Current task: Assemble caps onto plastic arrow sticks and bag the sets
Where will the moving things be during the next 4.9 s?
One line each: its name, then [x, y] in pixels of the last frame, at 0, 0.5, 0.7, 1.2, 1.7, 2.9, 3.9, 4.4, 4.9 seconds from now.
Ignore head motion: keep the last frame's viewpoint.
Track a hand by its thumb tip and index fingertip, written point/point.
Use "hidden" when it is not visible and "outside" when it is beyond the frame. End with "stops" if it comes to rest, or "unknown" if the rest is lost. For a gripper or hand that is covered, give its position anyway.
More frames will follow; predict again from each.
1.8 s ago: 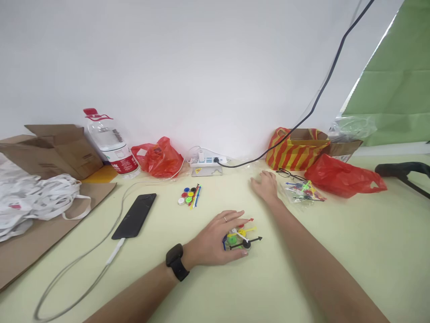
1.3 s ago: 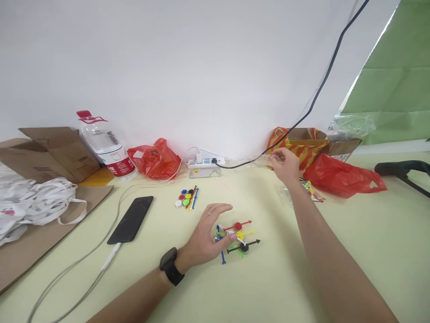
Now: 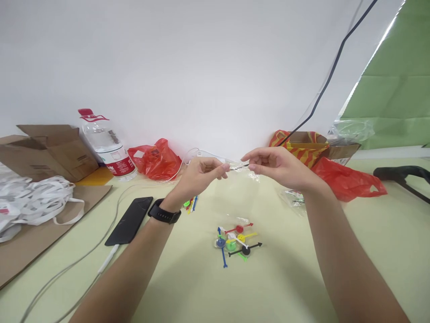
clear plastic bag: [239, 192] [239, 195] [254, 198] [233, 161] [248, 192] [239, 187] [252, 180] [240, 192] [229, 213]
left hand: [230, 167]/[228, 176] [231, 173]/[229, 176] [238, 179]/[234, 182] [209, 161]/[206, 164] [249, 196]/[255, 185] [236, 181]/[241, 171] [234, 169]/[232, 171] [244, 231]/[259, 202] [235, 303]/[257, 238]
right hand: [250, 169]/[243, 165] [250, 167]/[252, 174] [244, 173]/[247, 176] [258, 163]/[254, 149] [244, 174]/[235, 163] [243, 170]/[234, 162] [265, 191]/[228, 162] [251, 223]/[221, 173] [250, 248]/[208, 190]

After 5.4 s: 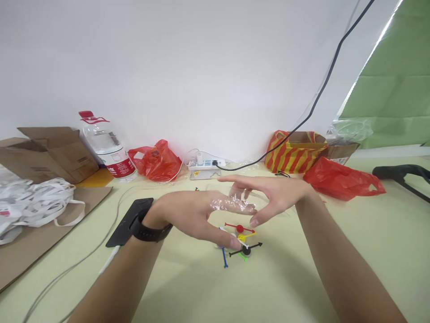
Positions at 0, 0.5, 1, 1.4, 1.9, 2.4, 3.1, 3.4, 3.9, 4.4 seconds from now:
clear plastic bag: [236, 205] [252, 189] [243, 179] [232, 161] [227, 166] [234, 182] [234, 196] [233, 201] [232, 199] [233, 155]
left hand: [240, 254]/[259, 229] [227, 184]/[233, 187] [218, 171]/[223, 172] [213, 157]/[215, 155] [214, 160]/[212, 162] [230, 179]/[232, 182] [232, 183]/[228, 180] [228, 180]/[230, 182] [233, 181]/[236, 182] [220, 162]/[221, 158]
right hand: [254, 230]/[221, 178] [256, 214]/[233, 163] [263, 219]/[237, 159] [270, 214]/[237, 163] [250, 174]/[237, 162] [237, 180]/[229, 162] [248, 186]/[247, 189] [244, 183]/[245, 182] [238, 189]/[234, 187] [248, 153]/[251, 156]

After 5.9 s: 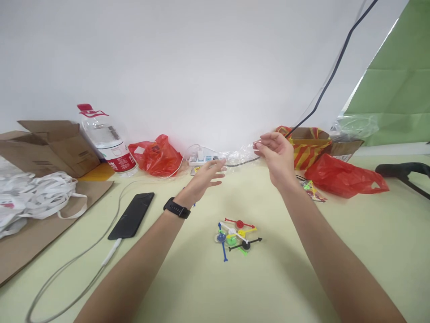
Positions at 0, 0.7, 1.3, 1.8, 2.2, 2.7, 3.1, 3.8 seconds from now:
clear plastic bag: [232, 157] [220, 164] [225, 164] [225, 164] [222, 167] [226, 166] stops
left hand: [223, 164]/[224, 164] [206, 148]/[213, 157] [210, 148]/[220, 158] [203, 143]/[208, 145] [225, 188]/[229, 147] [214, 186]/[229, 153] [215, 185]/[226, 152] [219, 189]/[222, 153]
right hand: [256, 144]/[262, 140] [230, 156]/[218, 164] [231, 172]/[214, 154] [232, 164]/[220, 152] [236, 153]/[221, 158] [244, 148]/[224, 161] [245, 157]/[235, 162] [244, 155]/[239, 155]

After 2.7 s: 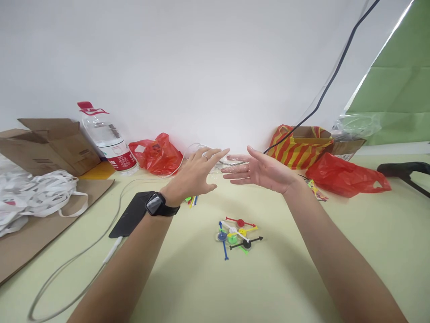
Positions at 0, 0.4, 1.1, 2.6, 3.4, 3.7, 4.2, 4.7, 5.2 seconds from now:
clear plastic bag: [227, 165] [226, 164] [228, 163] [219, 171] [227, 183] [225, 190] [228, 189] [224, 185] [220, 184]
red arrow with cap: [241, 223] [241, 223] [241, 223] [242, 223] [264, 157] [253, 168] hidden hidden hidden
left hand: [216, 185]/[230, 151] [216, 184]/[227, 150] [220, 188]/[223, 151] [230, 181]/[224, 165] [234, 192]/[238, 178] [233, 191]/[244, 182] [236, 190]/[241, 187] [229, 181]/[235, 181] [226, 176]/[233, 177]
right hand: [246, 146]/[226, 160] [247, 156]/[236, 161] [246, 153]/[241, 154] [236, 221]/[225, 218] [278, 153]/[277, 149] [262, 162]/[261, 161] [252, 171]/[250, 173] [239, 223]/[239, 219] [247, 245]/[249, 232]

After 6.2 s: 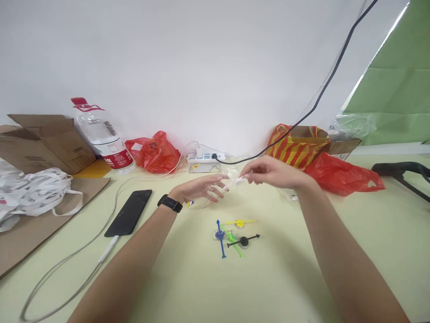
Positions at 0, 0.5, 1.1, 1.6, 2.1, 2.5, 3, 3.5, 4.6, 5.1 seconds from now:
clear plastic bag: [220, 185] [225, 184] [223, 185] [216, 182] [213, 181] [213, 169] [222, 179] [224, 178] [225, 179] [227, 187]
red arrow with cap: hidden hidden hidden [212, 192] [209, 192] [213, 182] hidden hidden [219, 190] [222, 203]
white arrow with cap: [239, 179] hidden hidden hidden hidden hidden hidden hidden hidden [225, 197]
yellow arrow with cap: [241, 223] [241, 223] [241, 223] [241, 223] [238, 223] [236, 193] [247, 161] [242, 159] [222, 181] [227, 186]
left hand: [223, 178]/[230, 179] [227, 182]/[235, 182] [228, 182]/[234, 179] [221, 170]/[227, 174] [220, 170]/[227, 173] [214, 164]/[223, 160] [225, 178]/[233, 171] [226, 180]/[234, 174] [230, 176]/[240, 170] [225, 183]/[244, 194]
right hand: [247, 180]/[242, 181] [251, 170]/[251, 173] [246, 173]/[246, 176] [250, 227]/[248, 221] [251, 224]/[246, 220] [248, 194]/[248, 196] [254, 158]/[254, 162] [253, 157]/[251, 154] [240, 171]/[240, 176] [246, 162]/[245, 164]

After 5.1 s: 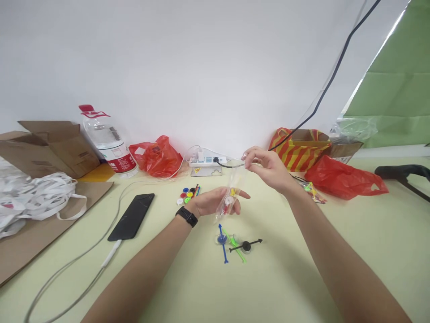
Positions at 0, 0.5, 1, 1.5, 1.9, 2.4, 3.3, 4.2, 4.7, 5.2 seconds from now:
clear plastic bag: [230, 191] [217, 179] [224, 181] [230, 180] [230, 180] [233, 180] [232, 182] [234, 181] [234, 185] [232, 176]
red arrow with cap: [225, 207] [219, 188] [226, 190] [233, 193] [233, 193] hidden hidden hidden hidden hidden
white arrow with cap: [228, 201] [226, 194] [225, 188] [229, 192] [230, 192] [231, 191] hidden hidden hidden hidden
yellow arrow with cap: [232, 192] [216, 185] [224, 183] [227, 187] [229, 187] [230, 186] [228, 188] [230, 188] [231, 189] hidden
green arrow with cap: [234, 243] [234, 243] [232, 206] [243, 161] [238, 163] [236, 190] [235, 191] [236, 194] [236, 195] hidden
black arrow with cap: [246, 246] [246, 246] [246, 246] [246, 246] [246, 246] [246, 246] [250, 237] [240, 188] [239, 189] hidden
blue arrow with cap: [222, 239] [222, 239] [222, 239] [222, 239] [222, 239] [222, 239] [222, 239] [222, 239] [223, 239] [220, 203]
left hand: [228, 187]/[247, 197] [224, 173]/[222, 173] [238, 198]/[235, 182] [242, 202]/[240, 188] [243, 201]/[240, 188] [244, 201]/[241, 189] [242, 202]/[239, 187] [242, 200]/[240, 189] [242, 201]/[238, 186] [240, 198]/[238, 189]
right hand: [248, 166]/[248, 168] [241, 234]/[238, 223] [240, 210]/[234, 206] [242, 168]/[246, 162] [239, 167]/[242, 165] [240, 165]/[241, 166] [240, 227]/[238, 228] [246, 167]/[242, 167] [222, 240]/[222, 231] [225, 214]/[227, 203]

